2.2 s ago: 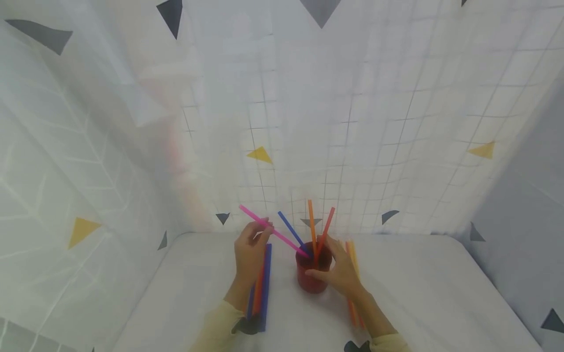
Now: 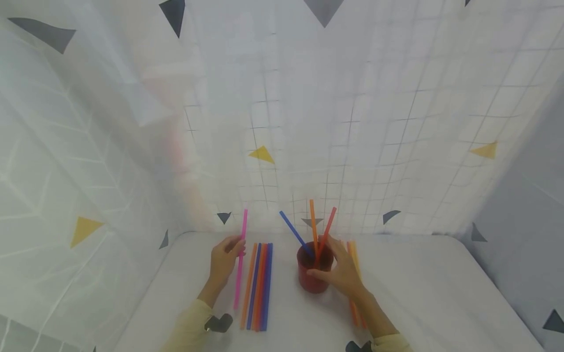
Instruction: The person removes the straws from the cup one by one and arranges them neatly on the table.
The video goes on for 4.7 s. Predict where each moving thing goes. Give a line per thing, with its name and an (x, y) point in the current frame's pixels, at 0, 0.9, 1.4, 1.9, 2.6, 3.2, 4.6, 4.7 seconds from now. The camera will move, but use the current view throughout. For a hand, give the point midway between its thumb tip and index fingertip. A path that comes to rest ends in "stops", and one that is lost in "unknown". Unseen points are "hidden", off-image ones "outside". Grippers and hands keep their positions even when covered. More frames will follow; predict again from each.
pink straw: (241, 259) (240, 271) (240, 278) (242, 281) (248, 283) stops
left hand: (249, 239) (249, 251) (249, 258) (251, 259) (252, 264) (257, 260) (305, 235) (306, 234)

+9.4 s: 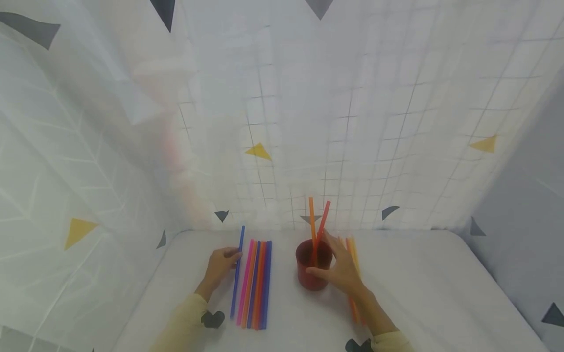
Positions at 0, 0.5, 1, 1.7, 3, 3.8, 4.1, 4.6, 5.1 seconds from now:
blue straw: (238, 272) (237, 275) (237, 278) (241, 281) (252, 271) stops
left hand: (246, 252) (247, 257) (249, 259) (250, 261) (246, 251) (300, 230) (310, 228) (321, 227) (323, 226)

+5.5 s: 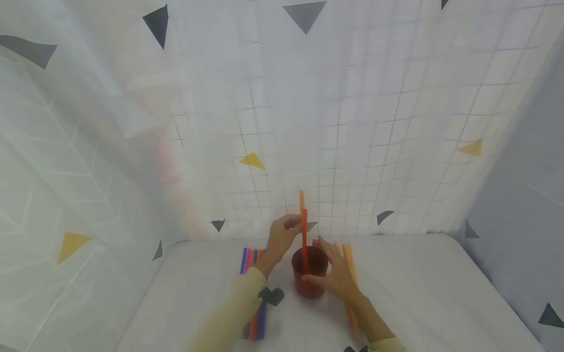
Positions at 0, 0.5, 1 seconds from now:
orange straw: (304, 231) (297, 216) (285, 206)
left hand: (311, 221) (304, 204) (291, 193)

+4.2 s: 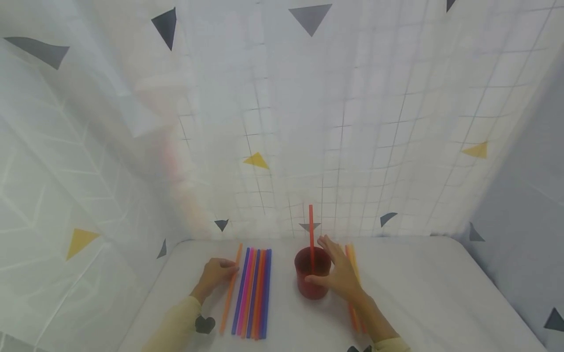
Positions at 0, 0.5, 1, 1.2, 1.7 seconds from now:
orange straw: (231, 287) (232, 287) (235, 288) (229, 307) (229, 307)
left hand: (241, 267) (242, 268) (242, 265) (246, 258) (276, 242)

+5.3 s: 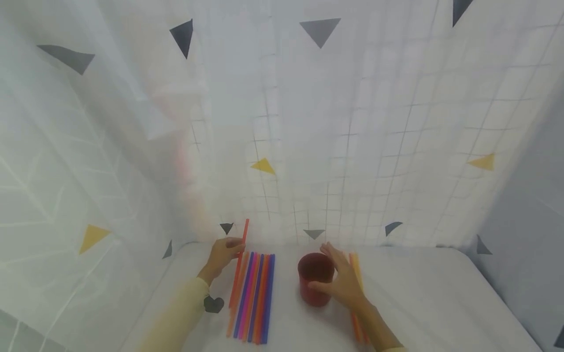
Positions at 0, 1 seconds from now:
red straw: (239, 263) (233, 288)
left hand: (249, 242) (243, 268)

